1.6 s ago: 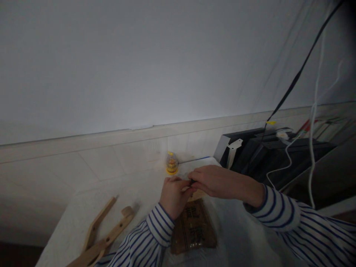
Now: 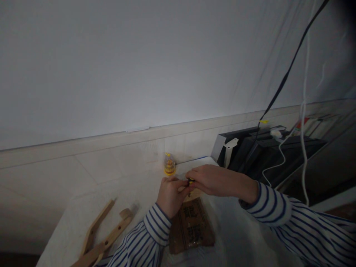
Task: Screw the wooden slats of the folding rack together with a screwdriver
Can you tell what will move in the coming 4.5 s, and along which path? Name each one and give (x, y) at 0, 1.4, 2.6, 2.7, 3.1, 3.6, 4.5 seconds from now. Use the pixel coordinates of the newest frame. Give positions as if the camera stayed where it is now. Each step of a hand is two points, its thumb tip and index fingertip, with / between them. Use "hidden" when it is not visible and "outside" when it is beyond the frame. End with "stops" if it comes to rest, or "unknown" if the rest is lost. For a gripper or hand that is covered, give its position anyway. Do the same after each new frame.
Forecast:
right hand: (192, 185)/(193, 186) (189, 184)/(192, 183) (189, 185)/(193, 186) (188, 185)/(193, 186) (186, 185)/(191, 184) (176, 168)/(182, 175) (182, 162)/(186, 171)

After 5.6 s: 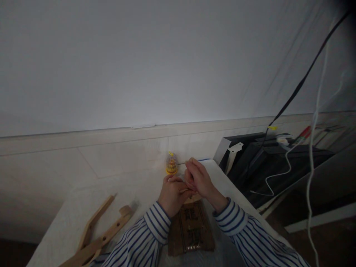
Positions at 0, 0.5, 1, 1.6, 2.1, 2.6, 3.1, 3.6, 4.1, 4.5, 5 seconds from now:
yellow and black screwdriver: hidden hidden hidden hidden hidden (226, 206) (230, 210) (234, 213) stops
wooden rack with two attached hooks: (192, 198) (192, 199) (190, 199) (189, 200) (192, 199) (190, 198) (189, 197) (185, 194) (169, 200) (169, 202) (166, 220)
brown cardboard pad with printed characters: (191, 225) (191, 225) (191, 225) (191, 225) (191, 225) (191, 225) (191, 225) (193, 224) (187, 223) (186, 228) (184, 266)
left hand: (195, 193)/(196, 191) (195, 193)/(197, 193) (193, 193)/(195, 194) (192, 193)/(194, 194) (194, 191)/(195, 189) (174, 197)/(172, 179) (172, 207)/(169, 180) (170, 211)/(164, 181) (167, 226)/(155, 205) (167, 226)/(155, 201) outside/(136, 236)
right hand: (186, 162)/(189, 173) (192, 162)/(193, 175) (194, 162)/(195, 173) (196, 163)/(194, 173) (195, 157)/(197, 170) (218, 169)/(223, 180) (210, 189)/(210, 189) (205, 181)/(204, 191) (181, 178)/(181, 179) (194, 197)/(197, 203) (212, 213)/(209, 212)

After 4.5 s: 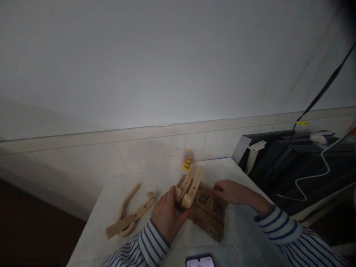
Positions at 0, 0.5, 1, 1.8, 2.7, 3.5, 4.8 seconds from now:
wooden rack with two attached hooks: (189, 186) (188, 198) (188, 198) (188, 198) (188, 198) (188, 198) (189, 188)
brown cardboard pad with printed characters: (205, 208) (205, 232) stops
curved wooden hook slat: (132, 218) (132, 218) (132, 218) (132, 218) (134, 223) (144, 208) (211, 196)
left hand: (187, 210)/(176, 188) (166, 237)/(161, 212) (158, 266)/(157, 245) outside (109, 241)/(109, 229) (118, 233)/(117, 212) (180, 202)/(178, 194)
right hand: (211, 189)/(214, 195) (230, 204)/(226, 204) outside (223, 265)/(214, 262) (151, 210)/(141, 199) (160, 224)/(161, 215) (216, 219)/(218, 216)

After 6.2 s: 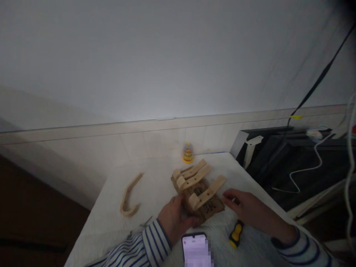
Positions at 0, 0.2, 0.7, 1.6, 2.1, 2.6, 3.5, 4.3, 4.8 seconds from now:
wooden rack with two attached hooks: (190, 176) (191, 175) (195, 175) stops
curved wooden hook slat: (207, 194) (207, 194) (204, 197) (199, 184) (204, 188) stops
left hand: (195, 221)/(188, 200) (192, 218)/(186, 195) (186, 212)/(182, 190) (180, 191)/(180, 182) stops
right hand: (221, 200)/(219, 202) (219, 201)/(214, 203) (222, 203)/(217, 199) (217, 185)/(216, 180) (224, 194)/(222, 191) (222, 191)/(220, 186) (222, 192)/(219, 185) (225, 195)/(221, 187) (223, 194)/(221, 187)

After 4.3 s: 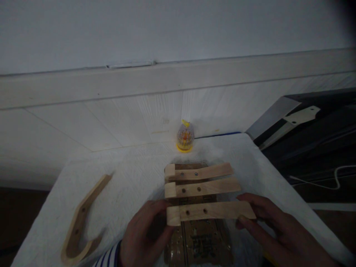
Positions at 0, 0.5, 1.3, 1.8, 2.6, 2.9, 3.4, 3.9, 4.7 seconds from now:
left hand: (168, 221)/(173, 206) (168, 222)/(172, 204) (168, 223)/(172, 204) (168, 224)/(171, 203) (171, 224)/(168, 210) (170, 223)/(168, 209) (171, 228)/(165, 219) outside/(98, 261) outside
right hand: (246, 220)/(237, 201) (244, 220)/(237, 202) (244, 222)/(238, 201) (244, 222)/(239, 197) (229, 233)/(218, 221) (227, 234)/(215, 220) (231, 236)/(219, 224) outside outside

